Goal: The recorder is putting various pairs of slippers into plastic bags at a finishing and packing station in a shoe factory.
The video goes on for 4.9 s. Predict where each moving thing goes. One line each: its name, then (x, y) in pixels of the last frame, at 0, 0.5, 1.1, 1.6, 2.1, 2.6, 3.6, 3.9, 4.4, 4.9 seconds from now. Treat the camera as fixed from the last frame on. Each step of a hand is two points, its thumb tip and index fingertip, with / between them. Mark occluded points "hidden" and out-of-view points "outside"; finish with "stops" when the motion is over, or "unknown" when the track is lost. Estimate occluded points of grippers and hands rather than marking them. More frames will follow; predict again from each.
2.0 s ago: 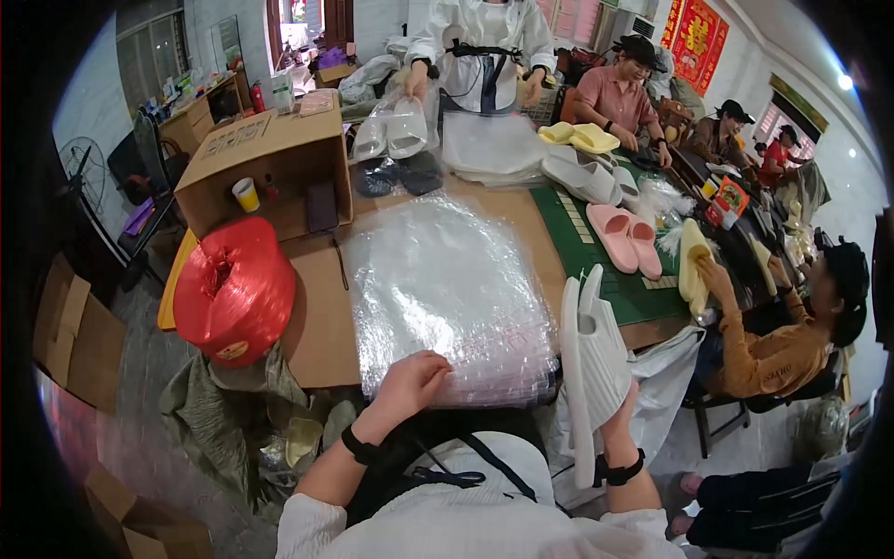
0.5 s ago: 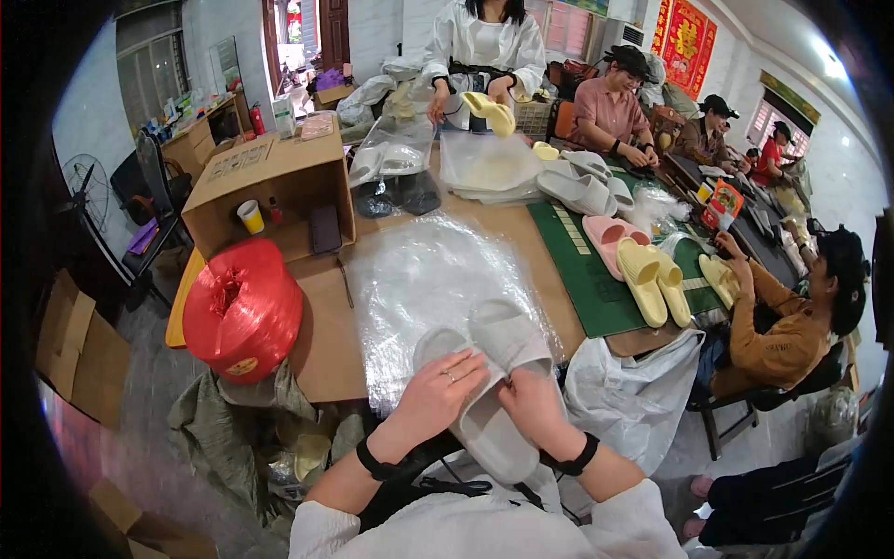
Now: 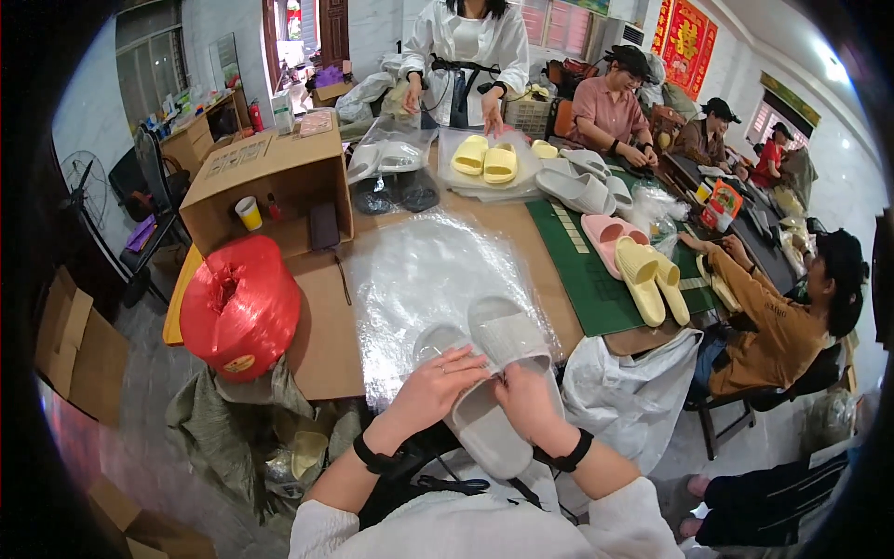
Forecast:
pair of white slippers: (489, 380) (462, 341) (442, 282) (444, 312) (444, 312) (444, 312) (444, 312) (444, 312) (444, 312) (454, 311)
left hand: (466, 383)/(486, 372) (484, 399)/(508, 392) (442, 397)/(465, 392) (364, 356)/(364, 359) (399, 364)/(393, 375) (386, 377)/(382, 378) (360, 376)/(366, 374) (365, 388)/(367, 380) (407, 362)/(387, 366) (419, 357)/(417, 347)
right hand: (493, 387)/(504, 383) (464, 365)/(468, 361) (443, 275)/(454, 279) (529, 401)/(529, 411) (536, 338)/(535, 345) (530, 352)/(530, 360) (541, 347)/(543, 342) (473, 400)/(464, 374) (475, 398)/(468, 371) (478, 389)/(476, 364)

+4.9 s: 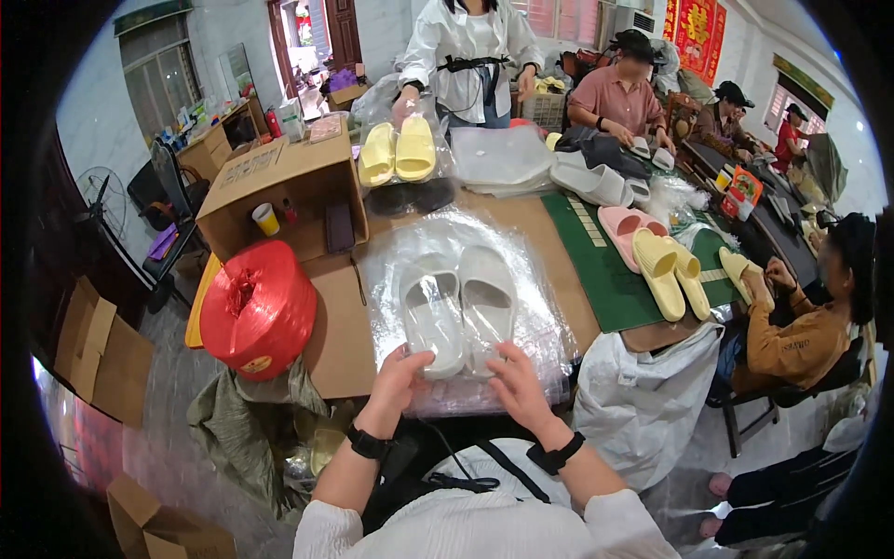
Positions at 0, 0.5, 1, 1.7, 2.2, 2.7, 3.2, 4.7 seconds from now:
pair of white slippers: (458, 309) (479, 289) (312, 392) (298, 439) (283, 452) hidden hidden hidden
clear plastic bag: (461, 300) (481, 292) (327, 384) (308, 437) (288, 453) hidden hidden hidden
pair of yellow slippers: (670, 273) (670, 273) (670, 273) (670, 273) (670, 273) (670, 273) (663, 272) (474, 324)
left hand: (431, 354)/(430, 344) (435, 374)/(439, 341) (318, 465)/(311, 427) (274, 439)/(281, 439) (282, 442)/(286, 441) (289, 451)/(295, 453) (286, 434)/(271, 445) (450, 388)/(446, 364)
right hand: (490, 386)/(488, 361) (512, 363)/(528, 336) (452, 436)/(453, 411) (492, 397)/(497, 399) (500, 390)/(505, 393) (555, 376)/(559, 374) (675, 289)/(694, 285) (471, 326)/(489, 322)

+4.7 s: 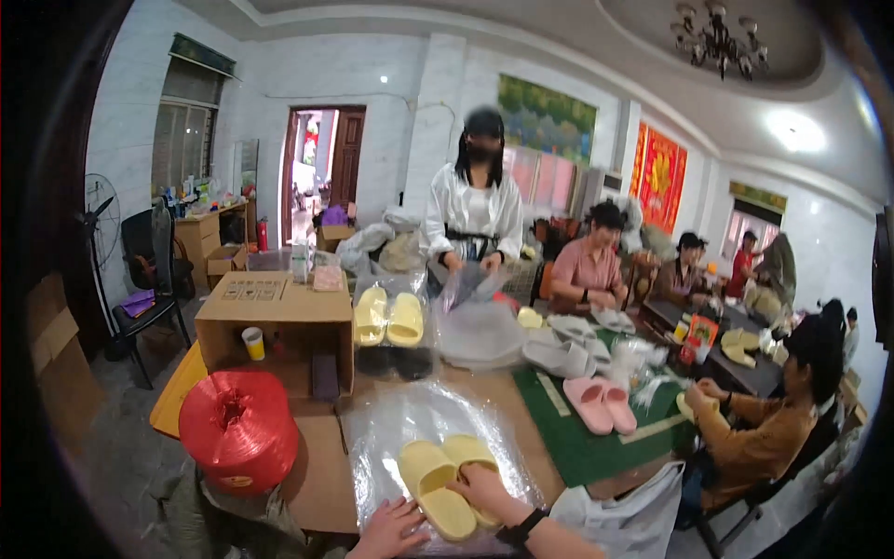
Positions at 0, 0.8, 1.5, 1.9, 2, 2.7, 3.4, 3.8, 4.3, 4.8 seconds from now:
pair of yellow slippers: (450, 481) (549, 500) (569, 515) (561, 515) (560, 517) (509, 549) (475, 515) (452, 475) stops
clear plastic bag: (430, 454) (435, 468) (437, 471) (438, 470) (439, 469) (444, 470) (449, 473) (453, 469) (447, 472) (447, 475)
left hand: (426, 534)/(423, 513) (433, 526)/(435, 520) (434, 513)/(427, 511) (449, 528)/(440, 520) (450, 531)/(442, 522) (449, 515)/(455, 508) (475, 523)/(489, 514) (458, 529)/(477, 522) (400, 531)/(402, 502) (367, 531)/(379, 517)
right hand: (447, 483)/(463, 480) (555, 506)/(553, 499) (573, 521)/(574, 508) (571, 520)/(570, 510) (570, 523)/(570, 513) (513, 558)/(530, 555) (475, 517)/(479, 515) (443, 490)/(445, 476) (445, 519)/(451, 497) (531, 538)/(513, 527)

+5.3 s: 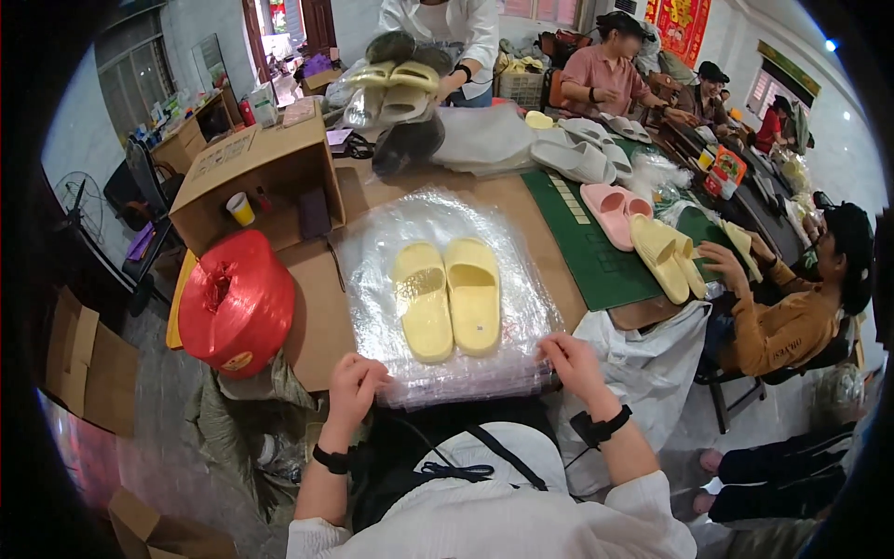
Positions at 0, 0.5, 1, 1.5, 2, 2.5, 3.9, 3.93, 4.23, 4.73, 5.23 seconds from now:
pair of yellow slippers: (447, 296) (447, 296) (447, 296) (447, 296) (447, 296) (452, 293) (290, 419) (281, 437) (262, 468) (297, 418) hidden
clear plastic bag: (448, 293) (441, 281) (445, 281) (447, 281) (445, 282) (446, 284) (330, 408) (315, 430) (279, 468) (306, 420) hidden
left hand: (383, 373)/(387, 372) (388, 339)/(382, 345) (413, 344)/(407, 314) (433, 349)/(429, 320) (432, 352)/(426, 320) (425, 335)/(397, 321) (331, 464)/(329, 434) (306, 480)/(308, 451) (266, 485)/(272, 477) (307, 417)/(311, 416) (320, 425)/(317, 416)
right hand: (545, 349)/(540, 349) (517, 328)/(525, 308) (442, 365)/(438, 333) (507, 339)/(522, 308) (463, 344)/(473, 311) (482, 337)/(494, 307) (431, 431)/(424, 389) (434, 420)/(429, 383) (458, 386)/(458, 375) (488, 376)/(488, 375) (559, 345)/(563, 340)

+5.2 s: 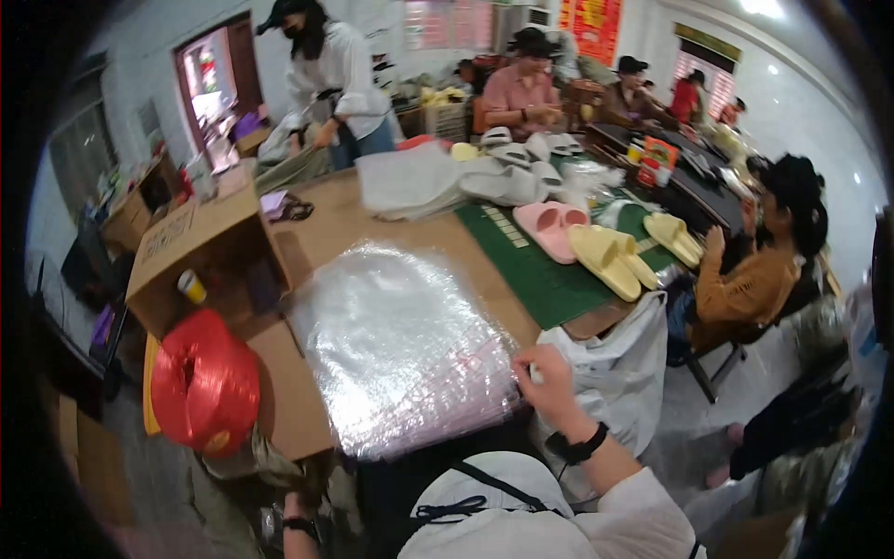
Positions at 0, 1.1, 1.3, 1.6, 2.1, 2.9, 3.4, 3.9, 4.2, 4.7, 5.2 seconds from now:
pair of yellow slippers: (612, 259) (598, 262) (594, 266) (572, 284) (524, 361) (516, 388) (522, 383) (467, 424) (479, 416) (493, 418) (430, 374)
clear plastic bag: (402, 349) (402, 349) (402, 349) (402, 349) (402, 349) (393, 342) (391, 343) (391, 338) (388, 338) (390, 338) (394, 343)
left hand: (305, 492)/(300, 483) (400, 442)/(393, 421) (401, 429)/(388, 403) (409, 424)/(402, 394) (418, 415)/(403, 390) (411, 403)/(404, 396) (434, 422)/(431, 398) (401, 385)/(414, 382) (408, 390)/(422, 380) (448, 408)/(456, 386) (463, 425)/(481, 397)
right hand: (518, 367)/(521, 362) (596, 259)/(605, 261) (598, 261)/(607, 265) (580, 280)/(575, 278) (536, 357)/(534, 346) (534, 384)/(532, 369) (535, 383)/(533, 366) (509, 424)/(503, 405) (495, 421)/(505, 411) (501, 428)/(514, 419) (452, 369)/(456, 371)

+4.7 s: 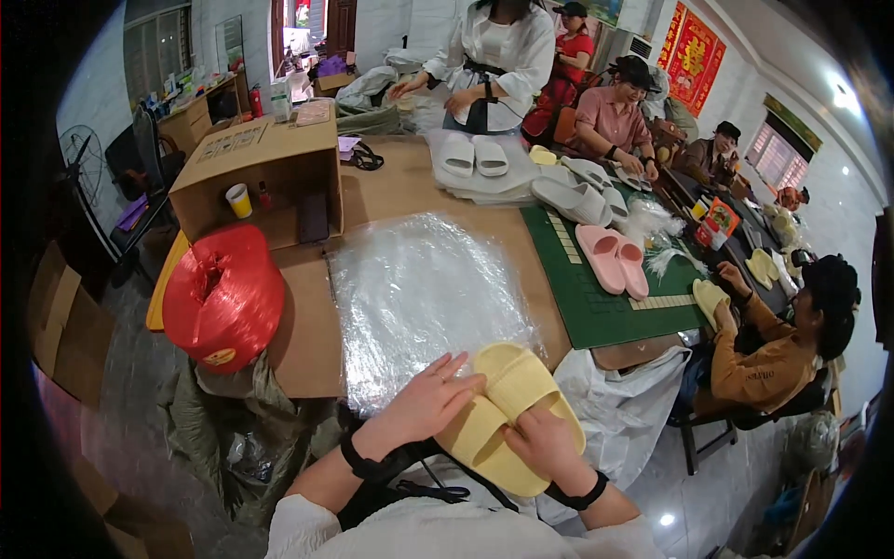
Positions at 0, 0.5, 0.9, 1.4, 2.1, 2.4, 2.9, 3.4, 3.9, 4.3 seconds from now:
pair of yellow slippers: (508, 416) (463, 358) (443, 304) (440, 314) stops
left hand: (466, 395)/(480, 377) (476, 416)/(502, 395) (444, 421)/(471, 406) (352, 379)/(354, 389) (373, 388)/(376, 397) (370, 386)/(374, 395) (362, 399)/(368, 402) (359, 390)/(369, 385) (411, 402)/(414, 365) (385, 370)/(369, 342)
right hand: (507, 430)/(521, 425) (480, 361)/(482, 363) (436, 297)/(449, 300) (524, 455)/(521, 455) (525, 357)/(519, 368) (512, 322)/(516, 334) (524, 371)/(521, 377) (521, 363)/(520, 356) (441, 386)/(438, 348) (474, 372)/(478, 344)

